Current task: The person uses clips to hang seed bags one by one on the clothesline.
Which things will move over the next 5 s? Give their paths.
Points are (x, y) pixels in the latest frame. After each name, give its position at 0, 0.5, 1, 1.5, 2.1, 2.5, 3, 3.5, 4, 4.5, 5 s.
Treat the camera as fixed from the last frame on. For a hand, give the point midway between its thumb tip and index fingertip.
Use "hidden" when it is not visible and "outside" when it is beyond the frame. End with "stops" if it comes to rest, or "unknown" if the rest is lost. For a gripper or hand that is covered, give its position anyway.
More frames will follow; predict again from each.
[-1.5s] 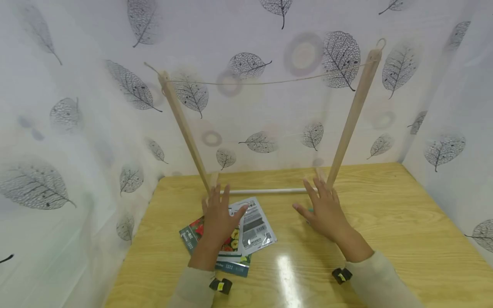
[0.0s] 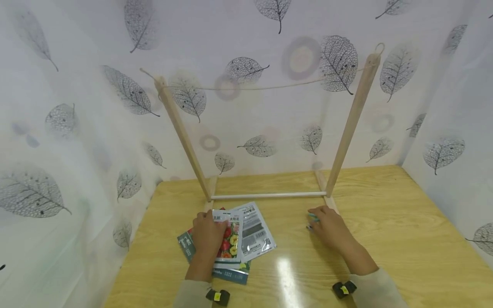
seed packet with multicolored flowers: (226, 237) (226, 238) (226, 238) (226, 238) (225, 238) (226, 239) (226, 237) (224, 236) (223, 234) (222, 231) (221, 228)
left hand: (219, 217) (218, 220) (218, 217) (219, 217) (212, 215) (213, 217) (215, 215) (213, 212) (213, 211) (210, 207) (209, 205)
right hand: (309, 217) (310, 220) (313, 221) (313, 221) (314, 219) (314, 217) (315, 213) (314, 211) (312, 212) (312, 207) (313, 207)

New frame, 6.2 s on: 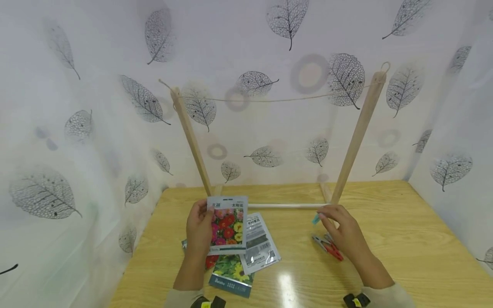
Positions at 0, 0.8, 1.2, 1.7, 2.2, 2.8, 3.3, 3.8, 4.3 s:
seed packet with multicolored flowers: (226, 226) (226, 220) (228, 212) (228, 209) (226, 207) (224, 204) (222, 202) (221, 200) (220, 196)
light blue clip: (317, 219) (314, 208) (312, 204) (310, 199) (308, 194) (304, 188) (301, 182) (297, 174) (293, 168)
left hand: (211, 204) (208, 197) (209, 190) (208, 187) (207, 186) (204, 184) (202, 182) (201, 179) (200, 175)
right hand: (319, 217) (316, 208) (316, 203) (312, 198) (310, 191) (305, 187) (301, 180) (298, 172) (293, 166)

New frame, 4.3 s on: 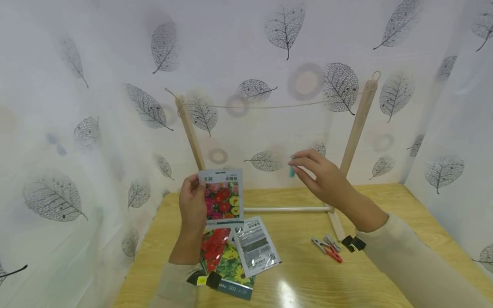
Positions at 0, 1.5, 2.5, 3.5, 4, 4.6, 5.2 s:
seed packet with multicolored flowers: (221, 198) (222, 186) (218, 181) (217, 169) (214, 166) (213, 160) (213, 156)
light blue clip: (292, 170) (271, 149) (256, 131) (238, 118) (229, 107) (218, 95) (209, 91)
left hand: (202, 178) (203, 165) (199, 160) (197, 149) (194, 146) (192, 140) (191, 136)
right hand: (291, 168) (271, 144) (254, 126) (235, 113) (226, 99) (214, 85) (207, 81)

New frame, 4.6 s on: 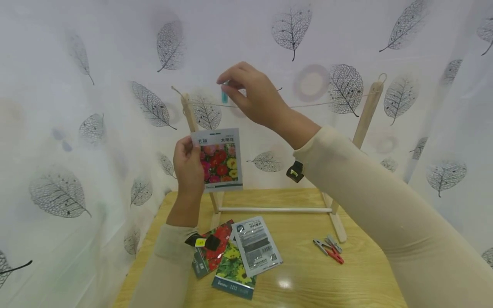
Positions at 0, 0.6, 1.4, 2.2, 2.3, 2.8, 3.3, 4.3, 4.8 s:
seed packet with multicolored flowers: (217, 160) (217, 156) (216, 153) (216, 152) (217, 151) (216, 149) (215, 146) stops
light blue clip: (225, 95) (216, 90) (209, 99) (208, 110) (209, 111) (209, 112) (209, 111) stops
left hand: (197, 140) (196, 135) (195, 131) (194, 129) (194, 128) (192, 127) (191, 126) (183, 128) (187, 131)
right hand: (221, 85) (214, 80) (202, 85) (201, 94) (201, 95) (201, 95) (202, 95) (205, 96) (214, 95)

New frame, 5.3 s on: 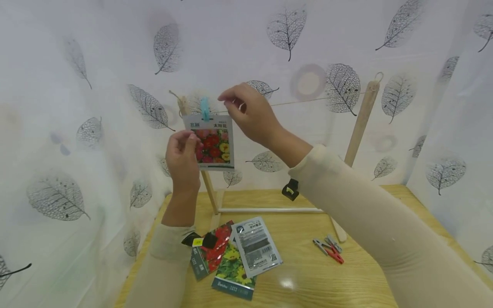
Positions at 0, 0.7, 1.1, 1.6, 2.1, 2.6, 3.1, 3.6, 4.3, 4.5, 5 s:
left hand: (192, 134) (203, 137) (206, 141) (209, 147) (215, 154) (218, 159) (222, 168) (226, 176) (231, 182) (231, 184) (232, 189)
right hand: (223, 101) (238, 115) (246, 125) (256, 134) (265, 142) (273, 151) (283, 161) (291, 169) (298, 177) (299, 179) (302, 187)

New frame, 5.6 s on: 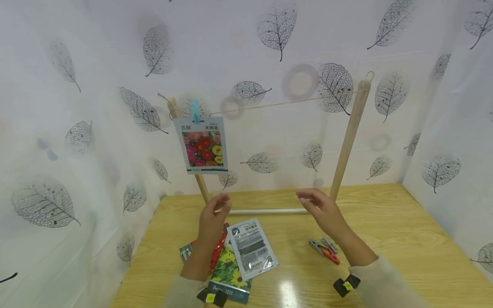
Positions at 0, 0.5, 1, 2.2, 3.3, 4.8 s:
left hand: (229, 199) (231, 207) (231, 213) (233, 227) stops
right hand: (299, 197) (303, 207) (304, 216) (309, 237) (312, 242) (314, 247)

